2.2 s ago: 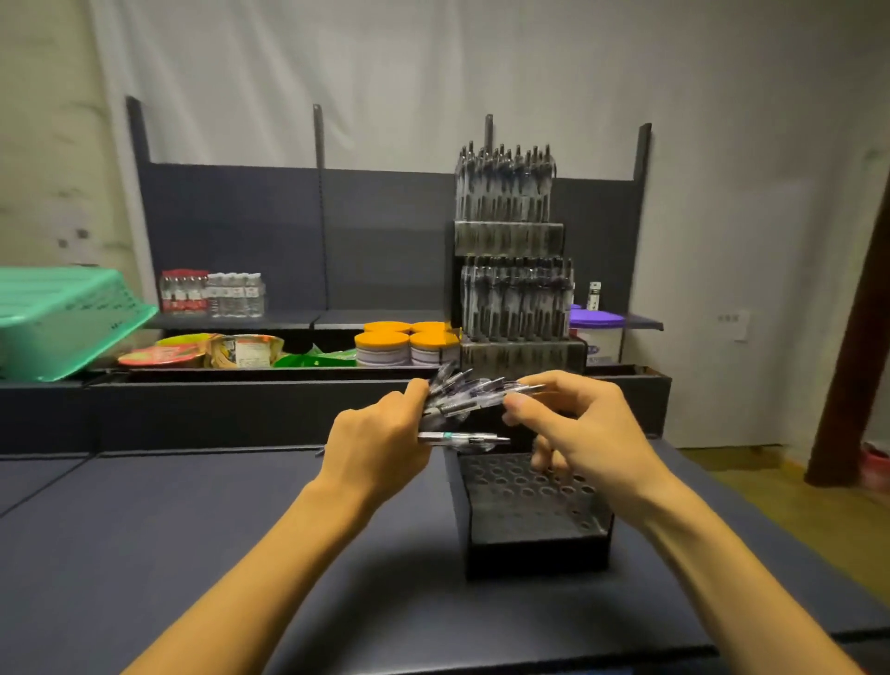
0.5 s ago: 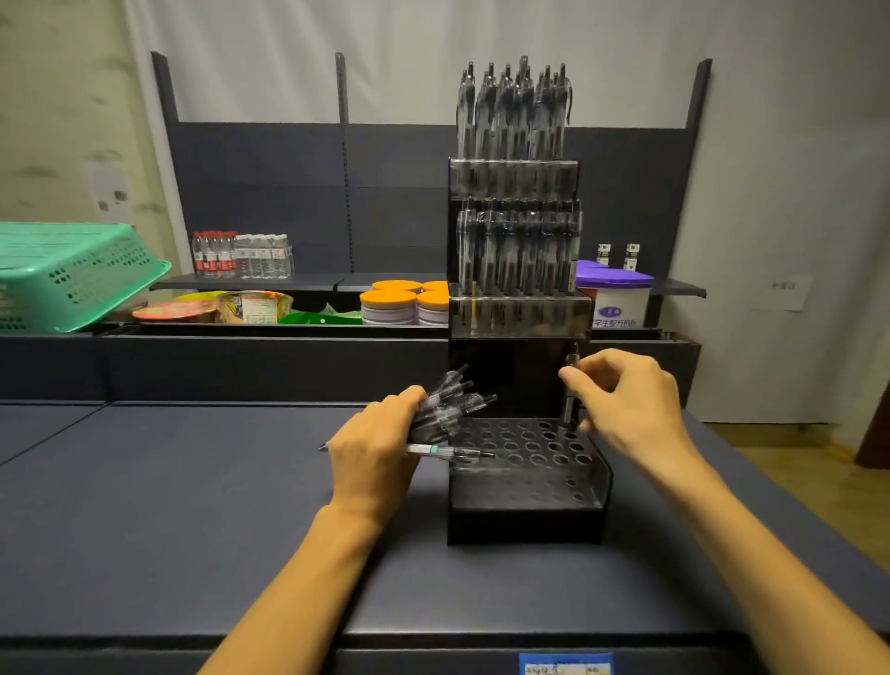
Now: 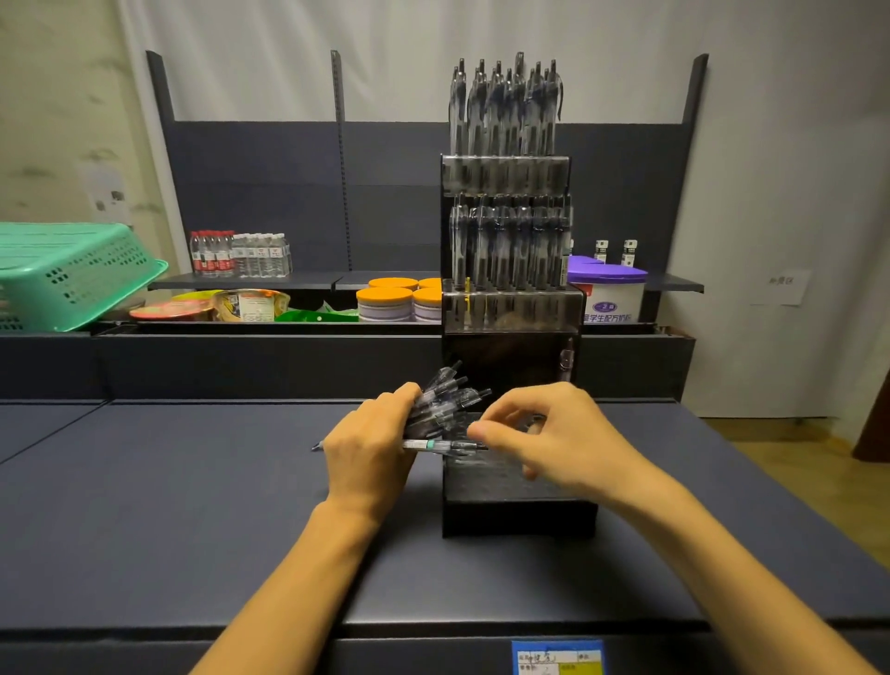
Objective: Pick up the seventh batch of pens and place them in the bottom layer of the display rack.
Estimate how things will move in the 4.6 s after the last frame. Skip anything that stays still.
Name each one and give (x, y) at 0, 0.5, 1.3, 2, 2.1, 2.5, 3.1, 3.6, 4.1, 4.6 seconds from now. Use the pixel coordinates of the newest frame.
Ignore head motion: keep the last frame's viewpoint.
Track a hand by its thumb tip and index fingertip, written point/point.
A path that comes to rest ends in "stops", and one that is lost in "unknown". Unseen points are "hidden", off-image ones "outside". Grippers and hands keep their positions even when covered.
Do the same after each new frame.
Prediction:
black gel pen: hidden (463, 392) (552, 372) (540, 379) stops
black gel pen: hidden hidden hidden hidden hidden (445, 404) (538, 367) (536, 357) (524, 376) (521, 384)
right hand: (466, 425)/(472, 432) (497, 376)/(501, 386) (556, 328)/(568, 325) (531, 361)/(552, 360) (531, 361)/(561, 351) (479, 389)/(474, 392) (572, 296)/(572, 313) (552, 295)/(558, 308) (521, 324)/(528, 333) (508, 339)/(527, 337)

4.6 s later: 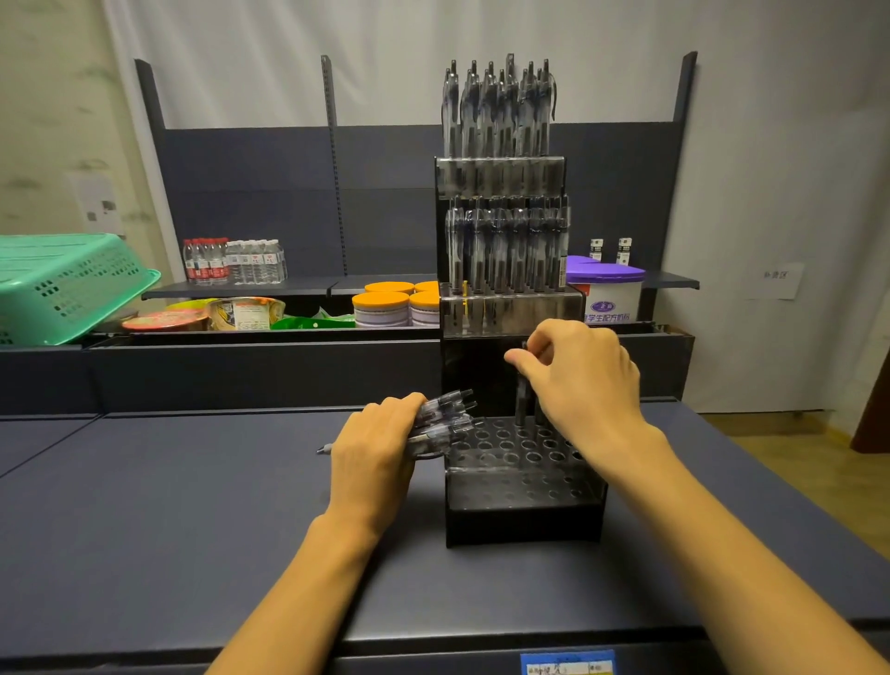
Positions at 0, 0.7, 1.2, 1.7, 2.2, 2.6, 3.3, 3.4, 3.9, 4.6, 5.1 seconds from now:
black gel pen: hidden (430, 425) (515, 353) (508, 371) (501, 381) (500, 389) stops
black gel pen: hidden hidden hidden hidden hidden hidden (449, 384) (463, 373) (514, 364) (477, 380) (472, 386)
left hand: (411, 422)/(420, 400) (409, 415)/(409, 399) (400, 417)/(409, 401) (402, 423)/(412, 403) (400, 420)/(410, 402) (408, 420)/(414, 402) (404, 411)/(411, 404) (400, 414)/(408, 407) (401, 431)/(409, 419) stops
right hand: (508, 343)/(527, 340) (455, 399)/(463, 417) (566, 290)/(551, 286) (525, 315)/(507, 313) (505, 336)/(506, 321) (502, 347)/(505, 324) (503, 351)/(495, 357) (524, 337)/(513, 339) (559, 299)/(541, 295) (490, 325)/(482, 316) (485, 342)/(480, 335)

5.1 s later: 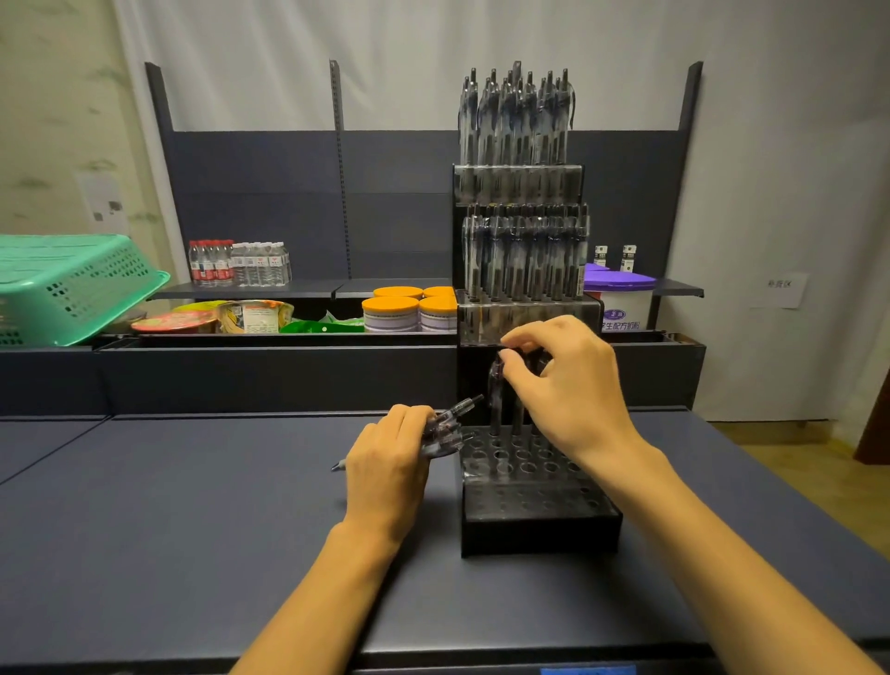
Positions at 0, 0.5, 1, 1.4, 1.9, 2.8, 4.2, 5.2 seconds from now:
black gel pen: (496, 395) (513, 384) stops
black gel pen: hidden (451, 422) (464, 409) (519, 370) (488, 385) stops
black gel pen: hidden hidden hidden hidden hidden (445, 440) (617, 382) (604, 396)
left hand: (418, 428)/(426, 423) (432, 429)/(438, 414) (436, 428)/(443, 410) (423, 434)/(434, 419) (419, 436)/(431, 428) (425, 431)/(431, 431) (442, 430)/(435, 433) (442, 430)/(433, 434)
right hand: (504, 350)/(498, 343) (483, 383)/(490, 423) (505, 371)/(497, 392) (558, 301)/(545, 307) (497, 327)/(495, 338) (464, 417)/(473, 428) (623, 301)/(620, 310) (480, 412)/(486, 417)

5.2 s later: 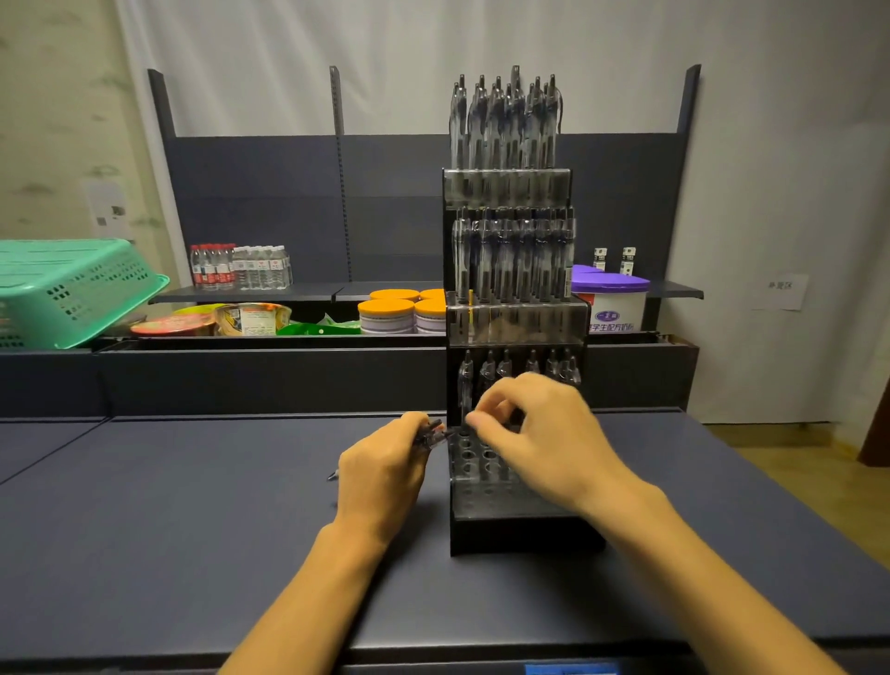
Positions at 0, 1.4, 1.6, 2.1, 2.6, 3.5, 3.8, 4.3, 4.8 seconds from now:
bunch of black gel pens: (400, 448) (395, 449) (393, 450) (391, 450) (394, 450) (412, 412) hidden hidden hidden
black gel pen: hidden (565, 386) (581, 377) (563, 385) (553, 399) hidden hidden (552, 406) (552, 406)
black gel pen: hidden hidden hidden hidden hidden (412, 411) (421, 409) (551, 375) (539, 392)
left hand: (432, 430)/(424, 434) (435, 428)/(425, 436) (433, 427)/(425, 437) (433, 428)/(424, 437) (436, 429)/(425, 440) (467, 403)/(453, 404) (464, 406)/(447, 407) (420, 438)/(399, 444) (414, 436)/(395, 437)
right hand: (467, 412)/(474, 417) (589, 308)/(583, 313) (594, 299)/(591, 302) (569, 302)/(572, 316) (540, 361)/(552, 364) (463, 408)/(456, 398) (444, 416)/(443, 400) (583, 313)/(578, 315) (537, 339)/(541, 335)

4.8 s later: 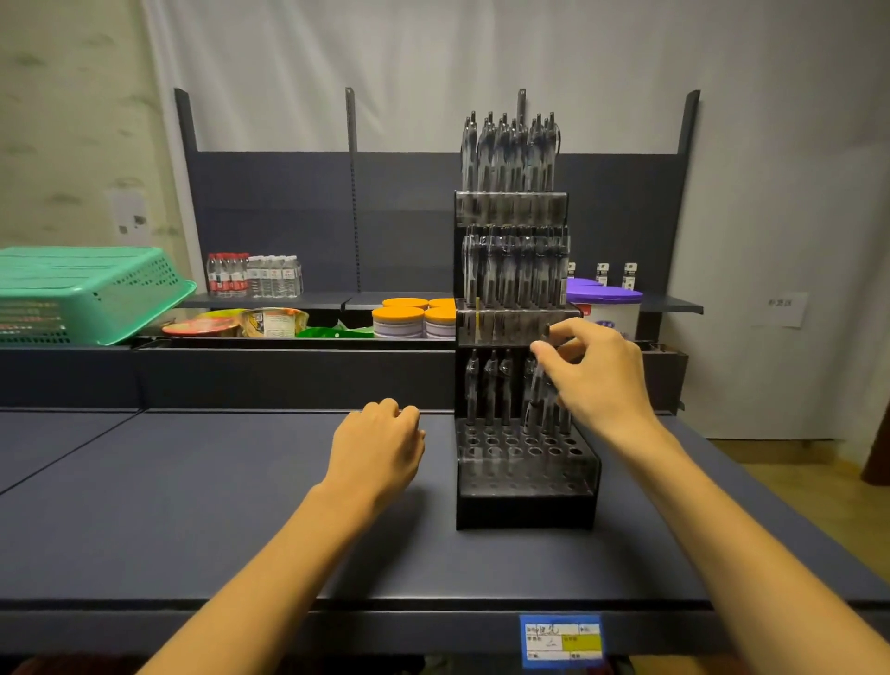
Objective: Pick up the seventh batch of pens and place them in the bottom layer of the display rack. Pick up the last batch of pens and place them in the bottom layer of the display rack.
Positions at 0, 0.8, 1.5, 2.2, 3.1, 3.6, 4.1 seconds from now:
left hand: (425, 425)/(408, 426) (412, 406)/(397, 407) (272, 451)/(259, 451) outside outside outside outside
right hand: (534, 339)/(538, 336) (505, 338)/(511, 331) (318, 414)/(331, 406) outside outside outside outside

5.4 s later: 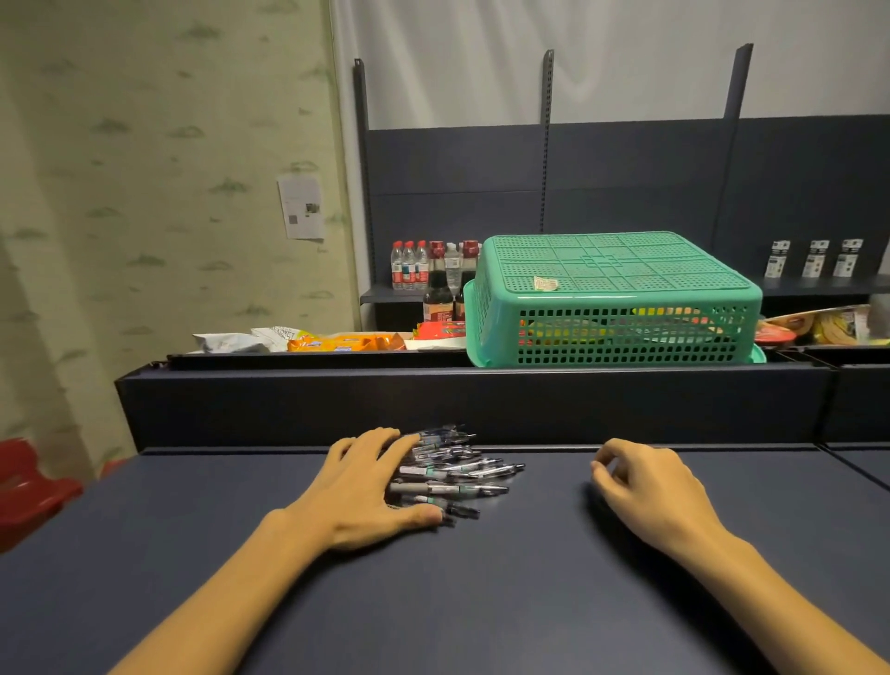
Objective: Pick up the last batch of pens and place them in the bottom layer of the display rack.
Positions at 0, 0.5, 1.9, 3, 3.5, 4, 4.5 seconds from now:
bunch of black gel pens: (417, 473) (421, 469) (421, 474) (414, 453) (390, 432) (421, 464) (461, 483)
black gel pen: hidden hidden hidden (483, 512) (480, 524) (480, 524) (519, 532)
left hand: (436, 506)/(419, 429) (435, 510)/(413, 420) (421, 510)/(418, 474) (424, 489)/(417, 477) (397, 445)/(390, 414) (442, 503)/(436, 467) (447, 520)/(455, 481)
right hand: (595, 462)/(595, 470) (598, 459)/(600, 468) (598, 456)/(599, 462) (590, 454)/(590, 464) (586, 458)/(583, 464) (587, 456)/(587, 464) (623, 458)/(622, 466)

